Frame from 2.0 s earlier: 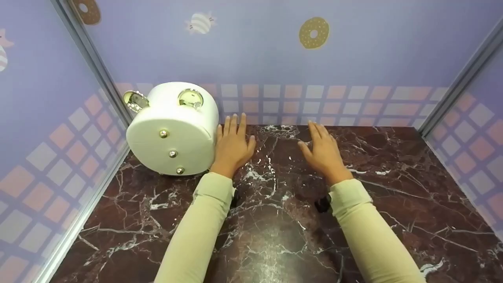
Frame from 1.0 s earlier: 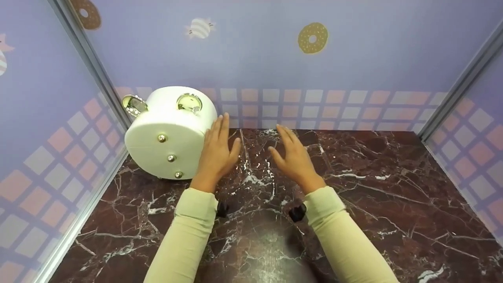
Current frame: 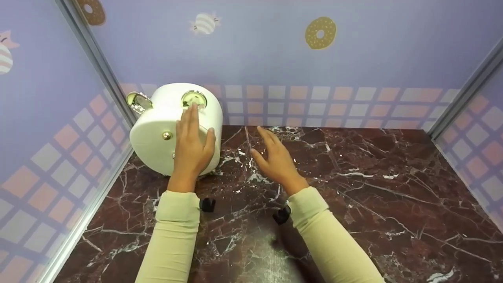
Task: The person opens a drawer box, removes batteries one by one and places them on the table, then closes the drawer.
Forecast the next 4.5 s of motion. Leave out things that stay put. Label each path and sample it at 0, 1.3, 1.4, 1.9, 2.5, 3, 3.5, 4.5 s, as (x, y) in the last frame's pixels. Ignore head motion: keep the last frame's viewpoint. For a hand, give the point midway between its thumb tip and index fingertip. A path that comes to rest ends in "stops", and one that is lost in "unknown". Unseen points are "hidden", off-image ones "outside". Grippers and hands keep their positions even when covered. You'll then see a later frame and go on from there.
white round drawer box with gold ears: (174, 128) (174, 128) (174, 128) (174, 128) (176, 128) (176, 129) (176, 129) (203, 129)
white drawer with gold knob: (167, 133) (167, 133) (167, 133) (167, 133) (168, 134) (168, 134) (168, 133) (199, 134)
left hand: (201, 113) (145, 122) (141, 124) (134, 133) (131, 140) (140, 141) (139, 140) (164, 143)
right hand: (251, 135) (227, 138) (226, 139) (217, 136) (209, 134) (210, 134) (211, 134) (240, 136)

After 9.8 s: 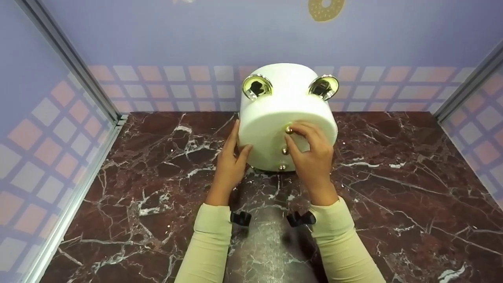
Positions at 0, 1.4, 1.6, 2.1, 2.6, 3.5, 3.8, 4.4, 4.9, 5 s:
white drawer with gold knob: (288, 126) (289, 129) (289, 132) (289, 138) (290, 143) (291, 152) stops
right hand: (285, 127) (283, 130) (284, 134) (286, 144) (286, 152) (288, 167) (287, 170) stops

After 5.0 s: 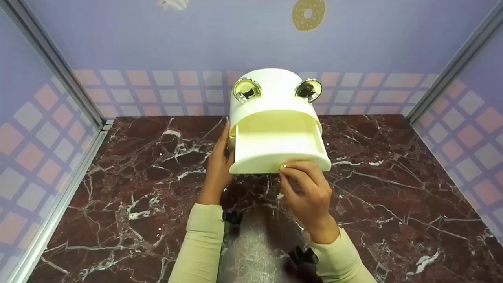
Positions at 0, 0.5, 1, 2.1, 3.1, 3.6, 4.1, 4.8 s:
black battery: hidden hidden hidden hidden hidden hidden (280, 145) (298, 137)
right hand: (279, 168) (301, 156) (307, 136) (283, 147) (269, 155) (269, 152) (276, 146) (289, 136)

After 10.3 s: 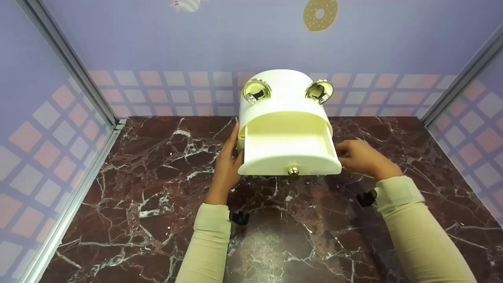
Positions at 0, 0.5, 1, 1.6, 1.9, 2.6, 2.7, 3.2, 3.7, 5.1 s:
right hand: (327, 157) (329, 151) (336, 143) (336, 135) (331, 136) (312, 145) (309, 147) (300, 150) (294, 154) (280, 146)

